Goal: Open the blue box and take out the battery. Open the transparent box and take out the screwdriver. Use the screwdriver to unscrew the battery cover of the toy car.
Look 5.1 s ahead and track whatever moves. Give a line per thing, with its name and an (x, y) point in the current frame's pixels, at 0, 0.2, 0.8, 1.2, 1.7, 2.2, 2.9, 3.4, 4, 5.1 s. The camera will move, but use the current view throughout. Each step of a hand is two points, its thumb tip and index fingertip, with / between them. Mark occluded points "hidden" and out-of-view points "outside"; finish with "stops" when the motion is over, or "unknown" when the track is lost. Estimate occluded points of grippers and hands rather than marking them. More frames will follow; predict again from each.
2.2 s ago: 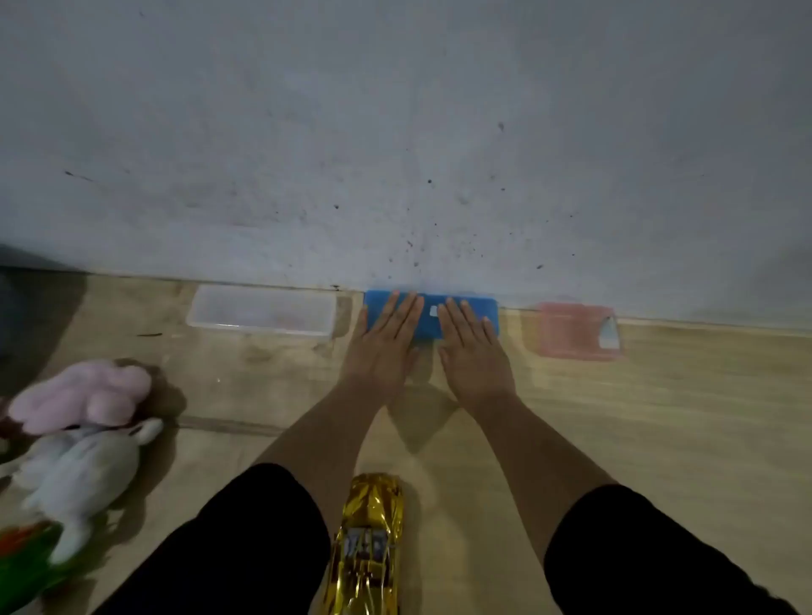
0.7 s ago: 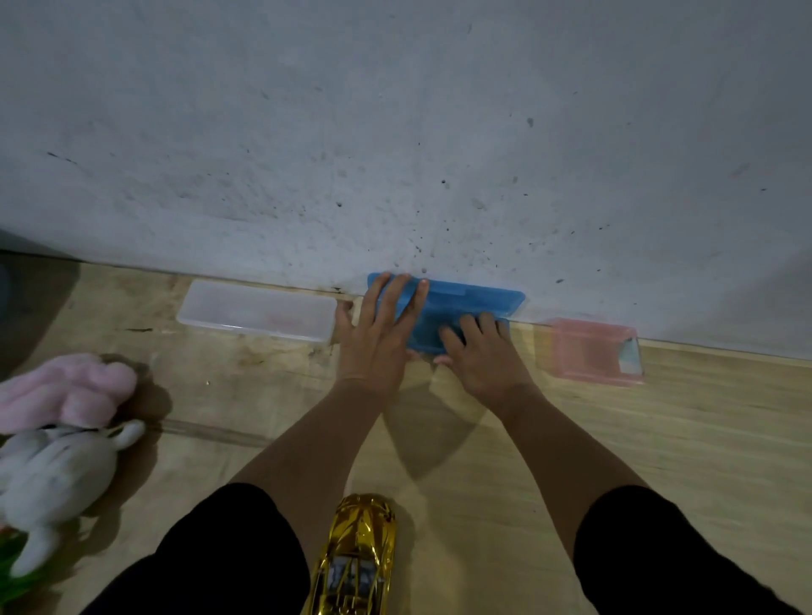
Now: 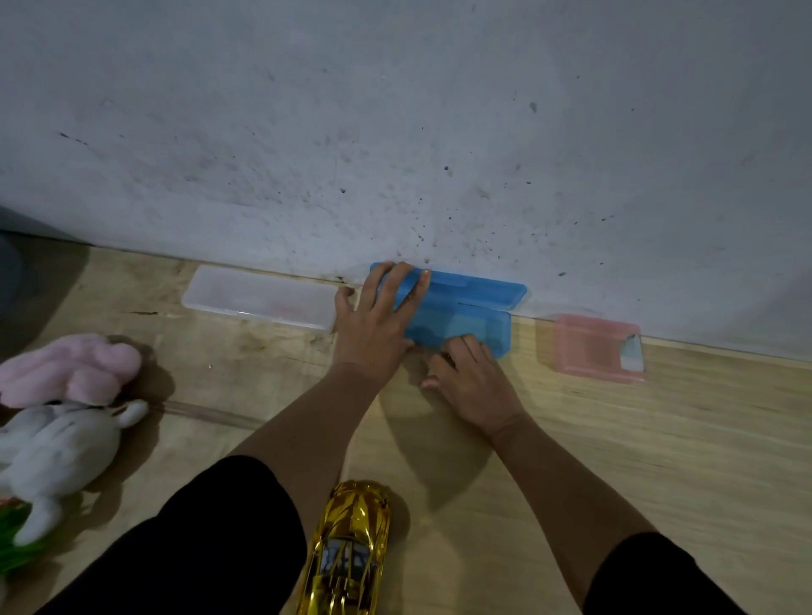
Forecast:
transparent plastic box: (263, 298) (263, 298) (263, 298) (263, 298) (275, 300) (272, 287) (265, 277) (268, 283) (269, 295) (261, 300)
red and clear screwdriver: hidden hidden hidden hidden hidden hidden (272, 294) hidden hidden (445, 575)
bunch of blue and white batteries: hidden (426, 375) (457, 362) stops
left hand: (407, 342)/(416, 270) (397, 340)/(415, 271) (396, 332)/(419, 272) (401, 347)/(410, 315) (259, 333)/(266, 285) (241, 308)/(248, 272) (233, 305)/(218, 235) (225, 301)/(221, 234) (240, 322)/(214, 233) outside/(364, 512)
right hand: (422, 373)/(437, 356) (421, 377)/(425, 343) (443, 340)/(436, 303) (462, 360)/(473, 331) (317, 337)/(325, 305) (302, 330)/(285, 284) (285, 280)/(269, 242) (238, 306)/(258, 297) (247, 328)/(254, 283) (446, 583)/(463, 526)

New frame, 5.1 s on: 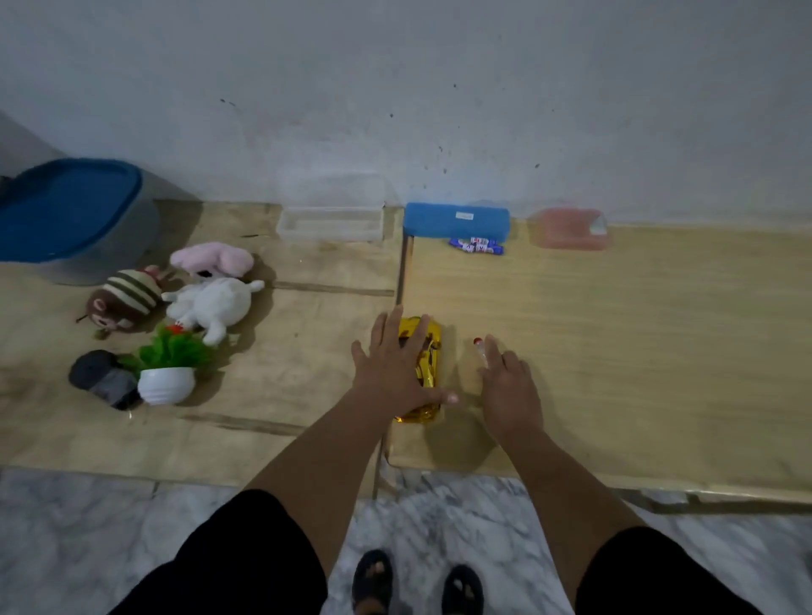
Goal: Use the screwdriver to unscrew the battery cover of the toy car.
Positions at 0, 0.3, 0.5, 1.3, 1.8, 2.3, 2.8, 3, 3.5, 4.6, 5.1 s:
gold toy car: (419, 368) (417, 370) (418, 372) (424, 295) (408, 282) (454, 313) (415, 328) (421, 338) (456, 323) (427, 312) (427, 318)
red and clear screwdriver: (482, 353) (476, 353) (471, 351) (490, 382) (490, 382) (490, 382) (487, 347) (485, 348) (520, 234) (461, 230) (429, 222)
black battery cover: hidden hidden hidden hidden (396, 284) (449, 311) (421, 323) (427, 334) (461, 319) (424, 306) (423, 311)
left hand: (457, 394)/(424, 311) (454, 392)/(428, 321) (452, 392)/(430, 321) (412, 265)/(412, 234) (387, 266)/(397, 208) (449, 330)/(439, 275) (427, 342)/(408, 298) (436, 352)/(415, 308) (468, 337)/(446, 288) (427, 327)/(415, 272) (424, 332)/(415, 282)
right hand: (484, 366)/(491, 331) (470, 386)/(481, 346) (446, 385)/(452, 348) (417, 248)/(435, 203) (409, 249)/(409, 202) (462, 280)/(460, 239) (471, 348)/(487, 294) (476, 341)/(481, 303) (527, 214)/(538, 199) (488, 202)/(504, 185) (451, 207)/(446, 176)

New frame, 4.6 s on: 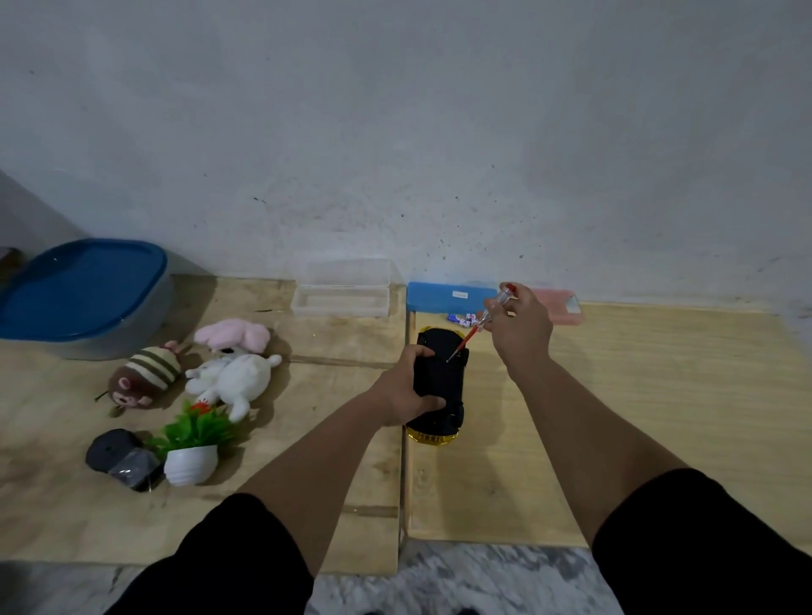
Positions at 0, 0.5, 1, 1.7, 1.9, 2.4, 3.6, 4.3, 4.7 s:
gold toy car: (438, 385) (438, 392) (437, 385) (432, 374) (434, 374) (432, 370) (427, 370) (436, 374) (451, 409)
red and clear screwdriver: (478, 326) (459, 324) (453, 320) (454, 305) (452, 304) (444, 302) (440, 298) (512, 362) (519, 418)
black battery cover: (439, 383) (439, 388) (440, 379) (435, 367) (436, 367) (434, 363) (430, 365) (438, 371) (452, 405)
left hand: (443, 403)/(429, 352) (442, 407)/(430, 361) (444, 399)/(428, 356) (437, 389)/(424, 347) (438, 388)/(423, 345) (437, 385)/(419, 343) (431, 386)/(419, 344) (443, 393)/(423, 326) (458, 427)/(432, 363)
right hand: (493, 298)/(504, 283) (465, 303)/(460, 278) (446, 297)/(436, 281) (442, 285)/(438, 271) (450, 279)/(441, 266) (434, 285)/(437, 274) (436, 280)/(433, 266) (498, 319)/(532, 281) (502, 423)/(516, 391)

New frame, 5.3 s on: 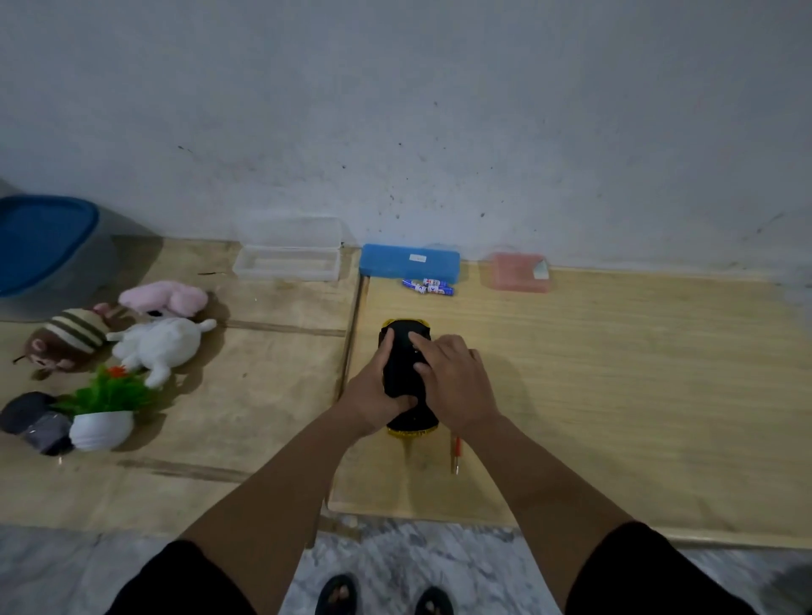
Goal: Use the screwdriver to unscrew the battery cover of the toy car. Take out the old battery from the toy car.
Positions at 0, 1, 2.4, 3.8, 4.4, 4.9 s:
gold toy car: (409, 377) (429, 377) (390, 354) (343, 336) stops
black battery cover: (409, 375) (505, 425) hidden hidden (505, 418) (505, 418)
bunch of blue and white batteries: hidden (428, 373) (390, 354) (344, 337) (351, 347) (359, 338)
left hand: (417, 399)/(388, 329) (435, 401)/(412, 330) (384, 385)/(372, 318) (335, 368)/(330, 304) (335, 373)/(332, 306) (343, 374)/(339, 308)
right hand: (418, 359)/(414, 329) (503, 398)/(498, 363) (407, 341)/(397, 330) (355, 321)/(355, 302) (343, 330)/(352, 326) (357, 311)/(362, 307)

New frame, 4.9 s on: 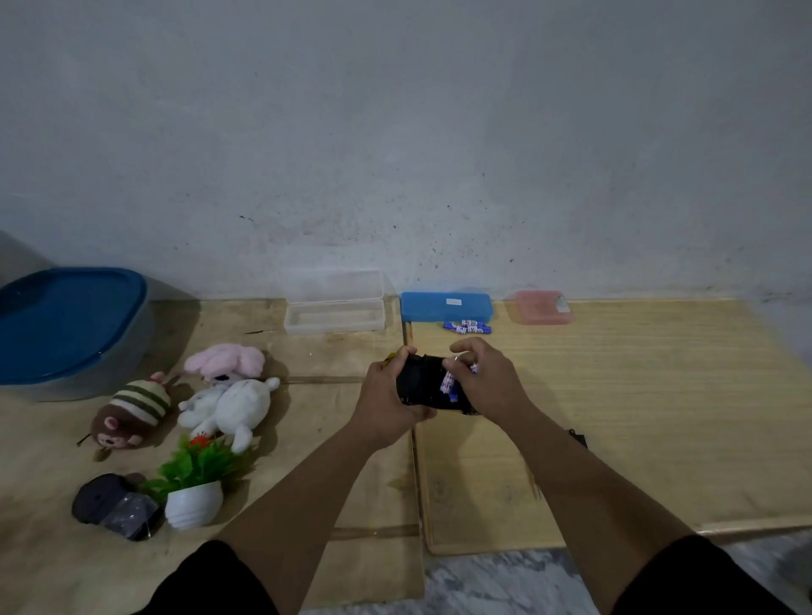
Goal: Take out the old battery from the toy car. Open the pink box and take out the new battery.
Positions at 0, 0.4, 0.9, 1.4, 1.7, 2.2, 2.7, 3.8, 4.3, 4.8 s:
gold toy car: (436, 383) (439, 380) (436, 377) (436, 387) (438, 380) (441, 367) (434, 344) (457, 417) (450, 434) (443, 397)
bunch of blue and white batteries: (452, 382) (464, 373) (455, 376) (459, 382) (473, 357) (494, 398) (495, 381) (505, 457) (504, 456) (574, 317)
left hand: (441, 416)/(422, 355) (439, 413)/(419, 352) (428, 404)/(414, 344) (437, 420)/(421, 356) (438, 413)/(420, 348) (429, 396)/(415, 332) (421, 365)/(414, 302) (468, 371)/(424, 375) (466, 388)/(424, 377) (533, 323)/(516, 296)
right hand: (448, 357)/(449, 353) (463, 356)/(460, 359) (452, 359)/(455, 361) (440, 380)/(457, 366) (446, 348)/(458, 360) (459, 417)/(461, 345) (465, 385)/(465, 340) (473, 460)/(476, 398) (484, 454)/(473, 409) (560, 312)/(561, 293)

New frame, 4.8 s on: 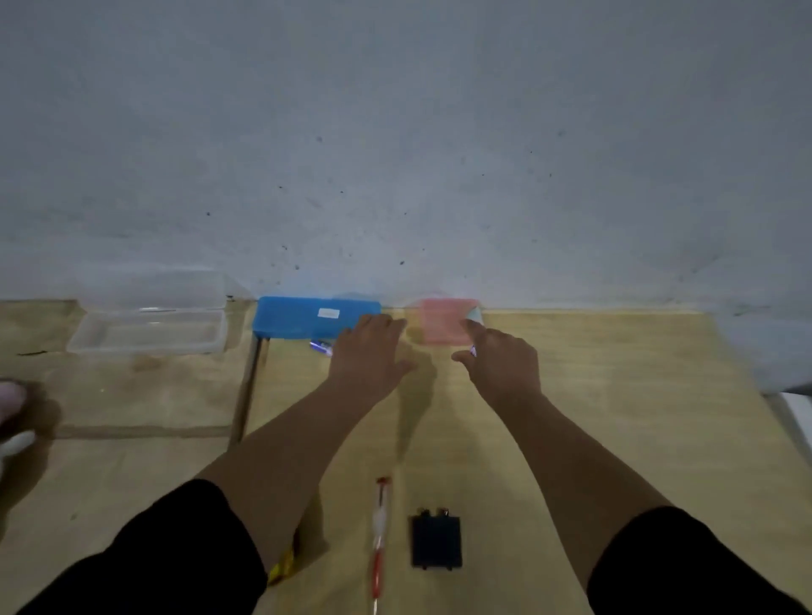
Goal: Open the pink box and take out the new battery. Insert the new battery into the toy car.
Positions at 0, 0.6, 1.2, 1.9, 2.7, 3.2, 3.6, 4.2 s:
pink plastic box: (450, 321) (448, 321) (449, 319) (453, 298) (455, 324) stops
bunch of blue and white batteries: (322, 347) (322, 347) (322, 347) (322, 347) (322, 347) (322, 347) (330, 349) (341, 351)
bunch of blue and white batteries: (473, 350) hidden hidden hidden (452, 332) stops
left hand: (417, 355)/(403, 313) (425, 361)/(424, 322) (424, 357)/(432, 301) (440, 352)/(428, 266) (429, 366)/(434, 322) (292, 341)/(318, 309) (283, 335)/(302, 304) (278, 345)/(301, 303)
right hand: (455, 342)/(462, 313) (468, 342)/(461, 322) (467, 313)/(456, 296) (429, 320)/(433, 317) (470, 339)/(467, 328) (381, 334)/(386, 336) (325, 360)/(325, 351) (322, 380)/(324, 349)

